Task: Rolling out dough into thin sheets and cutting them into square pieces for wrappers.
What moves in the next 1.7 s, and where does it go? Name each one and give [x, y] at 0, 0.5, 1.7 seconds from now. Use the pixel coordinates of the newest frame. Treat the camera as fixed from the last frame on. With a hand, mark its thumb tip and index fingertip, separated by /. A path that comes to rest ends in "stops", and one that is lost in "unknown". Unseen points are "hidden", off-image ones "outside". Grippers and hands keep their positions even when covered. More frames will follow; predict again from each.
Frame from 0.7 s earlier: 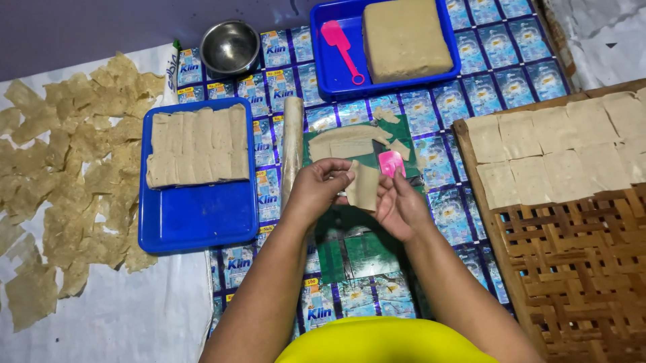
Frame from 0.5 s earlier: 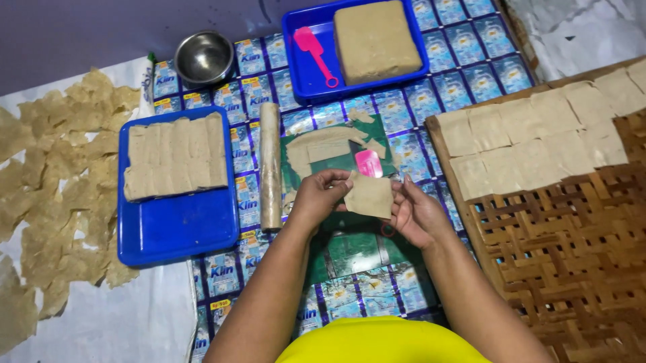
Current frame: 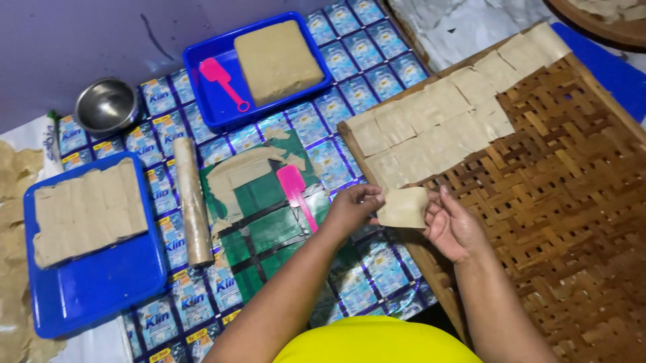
thin square dough sheet: [404, 208] [526, 157] [526, 106]
left hand: [382, 200]/[380, 192] [425, 238]/[420, 205] [419, 237]/[413, 212]
right hand: [444, 191]/[431, 195] [562, 146]/[542, 145] [562, 110]/[550, 109]

